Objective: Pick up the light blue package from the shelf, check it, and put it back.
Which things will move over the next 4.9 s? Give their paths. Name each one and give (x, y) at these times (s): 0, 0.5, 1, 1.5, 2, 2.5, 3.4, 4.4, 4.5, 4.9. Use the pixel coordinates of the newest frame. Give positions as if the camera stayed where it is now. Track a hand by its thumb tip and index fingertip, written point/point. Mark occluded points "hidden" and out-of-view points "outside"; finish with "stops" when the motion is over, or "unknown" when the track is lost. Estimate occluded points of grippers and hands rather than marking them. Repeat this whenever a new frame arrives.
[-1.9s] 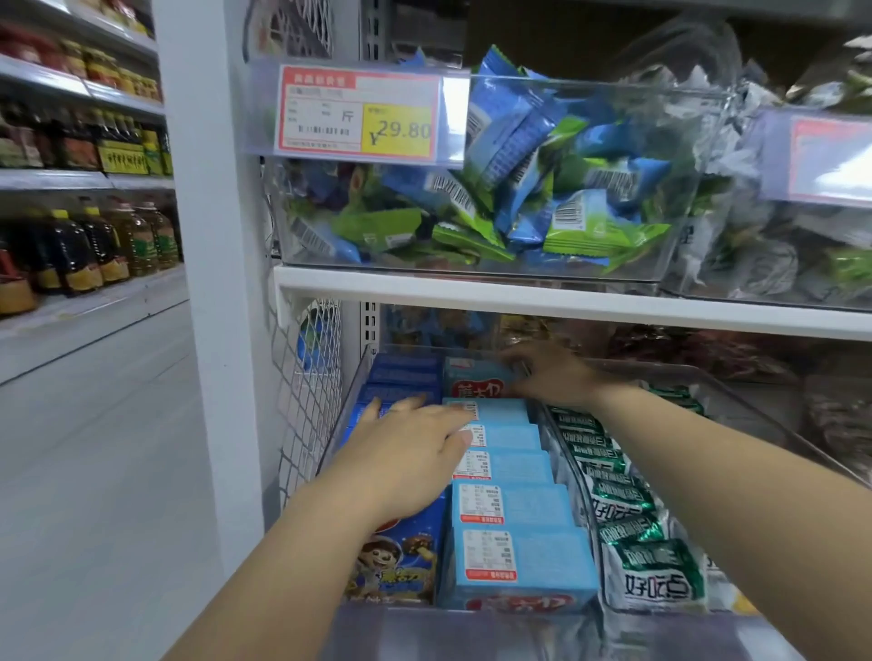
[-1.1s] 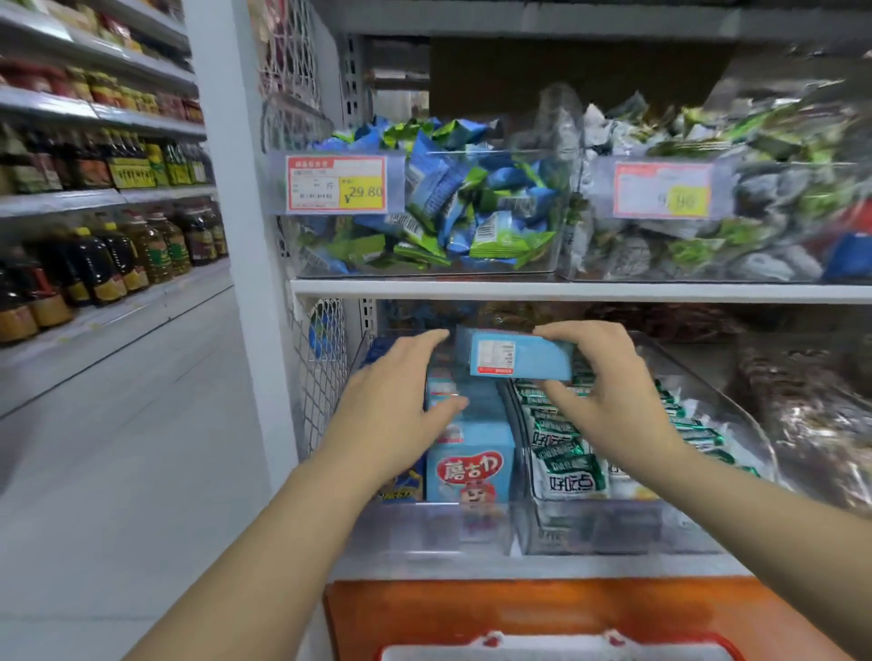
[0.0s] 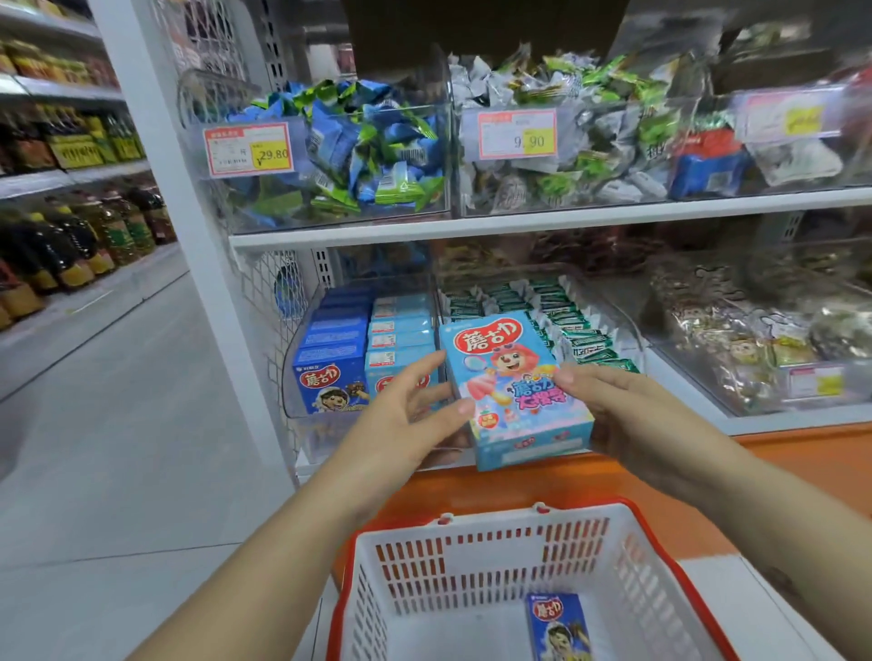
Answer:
light blue snack box: (515, 388) (494, 383) (492, 380) (494, 367) (484, 383) (505, 402) (426, 309) (400, 287) stops
left hand: (471, 399)/(455, 347) (416, 344)/(455, 357) (437, 394)/(450, 358) (424, 383)/(421, 347) (411, 372)/(409, 349) (473, 409)/(464, 340) (395, 367)/(379, 285) (386, 380)/(389, 333) (389, 380)/(390, 332) (392, 372)/(387, 332)
right hand: (554, 381)/(531, 384) (539, 419)/(528, 365) (571, 369)/(550, 342) (560, 384)/(554, 334) (568, 370)/(558, 369) (549, 407)/(531, 361) (450, 340)/(434, 300) (416, 294)/(414, 271) (420, 303)/(420, 283) (432, 336)/(430, 313)

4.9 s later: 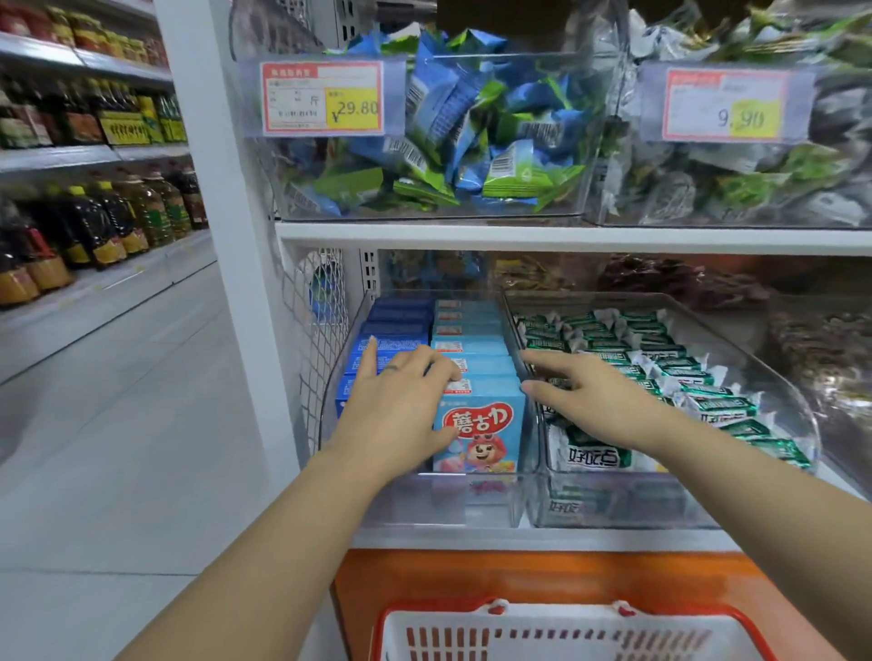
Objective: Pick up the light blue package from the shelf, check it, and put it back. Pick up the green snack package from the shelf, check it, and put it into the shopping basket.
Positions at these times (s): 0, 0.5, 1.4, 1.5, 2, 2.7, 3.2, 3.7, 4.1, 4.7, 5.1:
green and white snack packet: hidden hidden (572, 376) (590, 396) (659, 423) outside outside (790, 651) (796, 651) (765, 642) (788, 648)
left hand: (462, 420)/(457, 365) (475, 438)/(463, 370) (465, 424)/(459, 342) (469, 419)/(462, 343) (607, 422)/(595, 358) (699, 596)/(727, 622) (756, 655)/(780, 658) (658, 590)/(668, 592) (702, 616)/(710, 618) (669, 606)/(671, 608) (683, 576)/(679, 593)
right hand: (519, 379)/(512, 345) (520, 380)/(513, 346) (540, 373)/(530, 341) (571, 400)/(558, 365) (652, 415)/(647, 391) outside/(754, 605) outside/(752, 641) (799, 657)/outside (791, 586)/(801, 617) (772, 596)/(754, 586) (806, 622)/(785, 634)

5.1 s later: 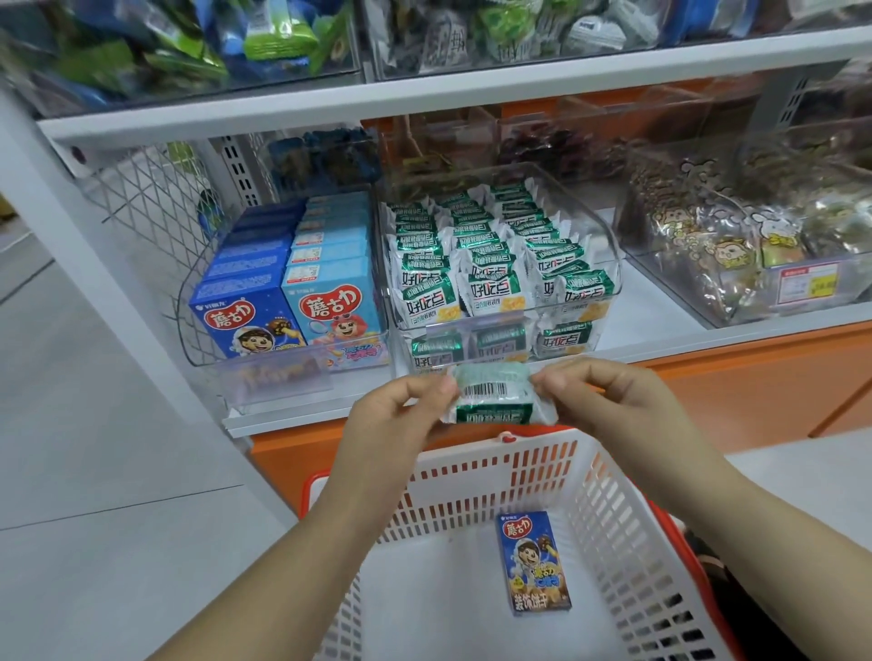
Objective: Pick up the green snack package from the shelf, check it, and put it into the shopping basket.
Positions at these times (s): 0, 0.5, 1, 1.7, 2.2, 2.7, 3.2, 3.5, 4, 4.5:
green and white snack packet: (496, 394) (504, 388) (504, 380) (551, 268) (575, 213) stops
green and white snack packet: (428, 301) (428, 301) (428, 301) (428, 301) (428, 301) (428, 301) (445, 295) (442, 278) (587, 285) (624, 274)
left hand: (457, 373)/(469, 391) (463, 396)/(467, 393) (455, 375)/(471, 379) (533, 309)/(518, 238) (561, 236)/(538, 211) (458, 263)/(447, 261) (450, 299)/(433, 279) (453, 273)/(438, 249) (561, 306)/(576, 266) (571, 274)/(577, 263)
right hand: (531, 381)/(532, 398) (550, 388)/(545, 384) (543, 360)/(524, 376) (579, 288)/(577, 249) (602, 283)/(612, 244) (597, 288)/(613, 245) (595, 291)/(605, 253) (614, 279)/(620, 248) (593, 304)/(598, 259) (605, 306)/(622, 240)

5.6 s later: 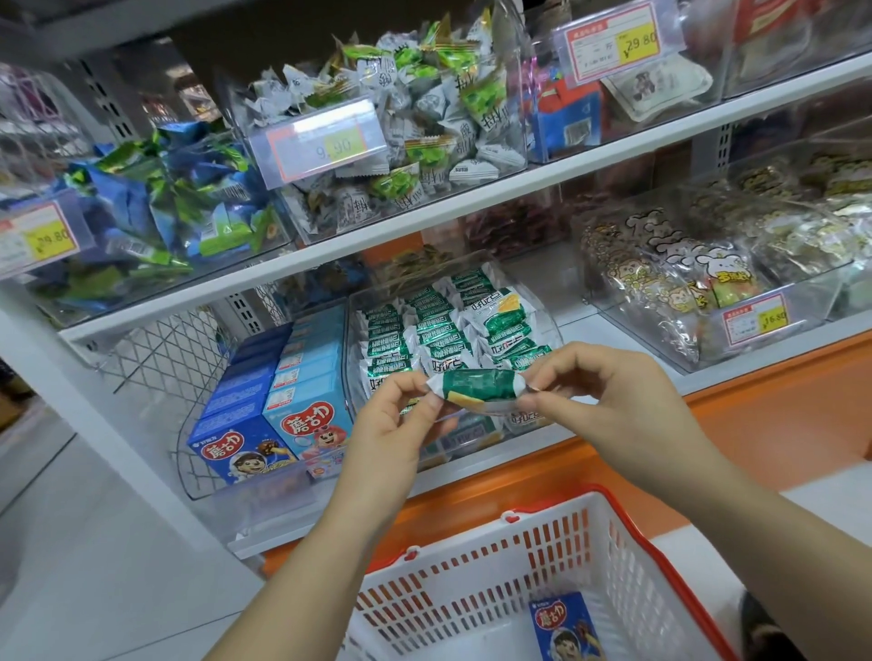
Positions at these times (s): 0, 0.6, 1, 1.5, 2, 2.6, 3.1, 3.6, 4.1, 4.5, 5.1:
green and white snack packet: (480, 388) (536, 385) (533, 384) (518, 415) (506, 399) (470, 353) (464, 271) (473, 280) stops
green and white snack packet: hidden (389, 381) (389, 381) (389, 381) (389, 381) (389, 381) (391, 380) (392, 378) (393, 377) (377, 335) (411, 475)
left hand: (436, 395)/(444, 391) (492, 395)/(484, 360) (487, 387)/(485, 373) (462, 385)/(481, 386) (464, 395)/(457, 380) (501, 349)/(491, 348) (462, 274)/(440, 271) (470, 286)/(456, 252) (402, 389)/(397, 356) (386, 342)/(367, 314) (432, 485)/(409, 445)
right hand: (515, 401)/(527, 390) (560, 338)/(566, 346) (558, 358)/(550, 346) (530, 373)/(527, 388) (524, 408)/(526, 375) (503, 377)/(484, 343) (532, 326)/(518, 300) (527, 317)/(517, 297) (520, 334)/(513, 311) (509, 317)/(501, 290) (466, 454)/(466, 460)

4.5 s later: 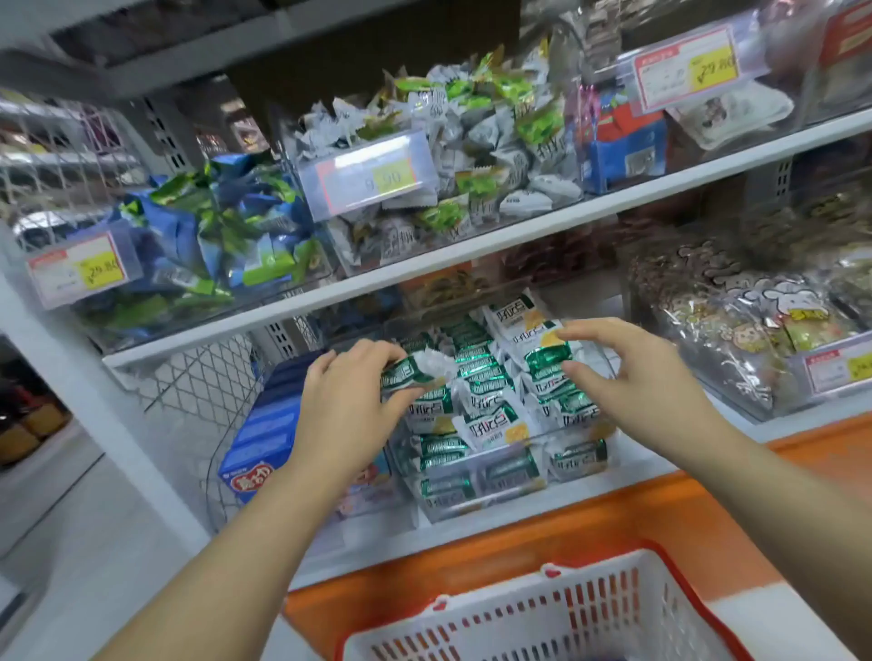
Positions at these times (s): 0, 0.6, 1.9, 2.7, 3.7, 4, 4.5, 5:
green and white snack packet: (416, 371) (457, 540) (485, 542) (472, 554) (472, 535) (485, 530) (551, 434) (563, 369)
left hand: (425, 380)/(405, 348) (477, 549)/(454, 503) (446, 550)/(448, 533) (459, 561)/(434, 496) (429, 557)/(449, 519) (441, 522)/(456, 509) (549, 460)/(539, 397) (575, 369)/(566, 351)
right hand: (561, 358)/(551, 328) (515, 515)/(518, 524) (528, 509)/(530, 526) (514, 525)/(512, 521) (523, 546)/(487, 508) (508, 496)/(512, 519) (574, 408)/(562, 409) (616, 384)/(610, 364)

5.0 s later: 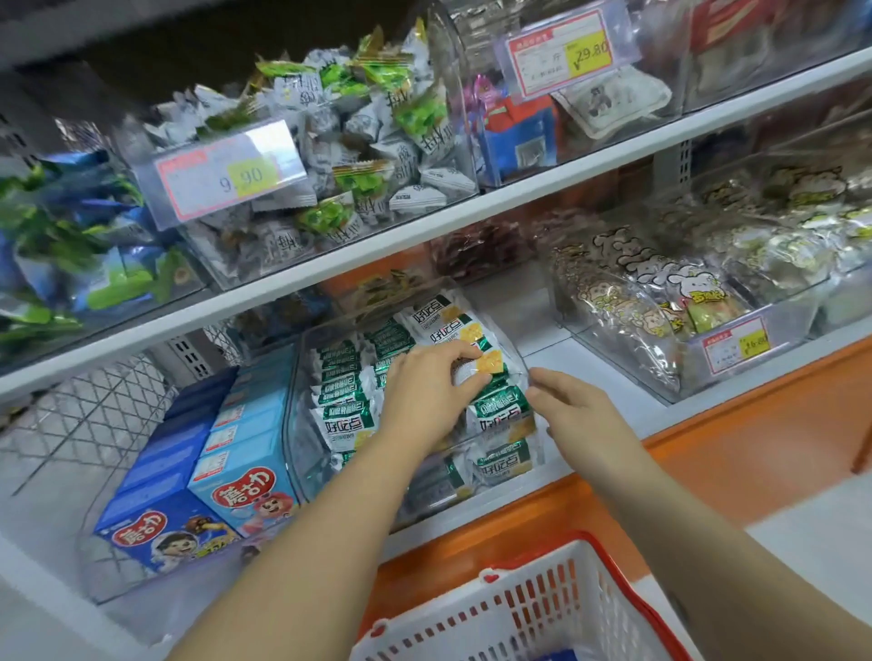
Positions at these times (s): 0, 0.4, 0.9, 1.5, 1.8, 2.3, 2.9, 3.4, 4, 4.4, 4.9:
green and white snack packet: (346, 423) (346, 423) (344, 396) (397, 446) (453, 470) (443, 602) outside outside outside hidden hidden
left hand: (491, 369)/(483, 349) (356, 383)/(351, 368) (350, 396)/(331, 374) (433, 456)/(413, 428) (446, 452)/(445, 415) (475, 606)/(470, 515) outside outside (376, 551)/(390, 532) (339, 406)/(343, 378) (359, 400)/(343, 378)
right hand: (529, 381)/(525, 361) (525, 385)/(523, 362) (517, 391)/(522, 362) (447, 429)/(439, 404) (478, 423)/(487, 431) (479, 515)/(467, 484) outside outside (471, 510)/(456, 497) (476, 449)/(472, 397) (474, 446)/(469, 392)

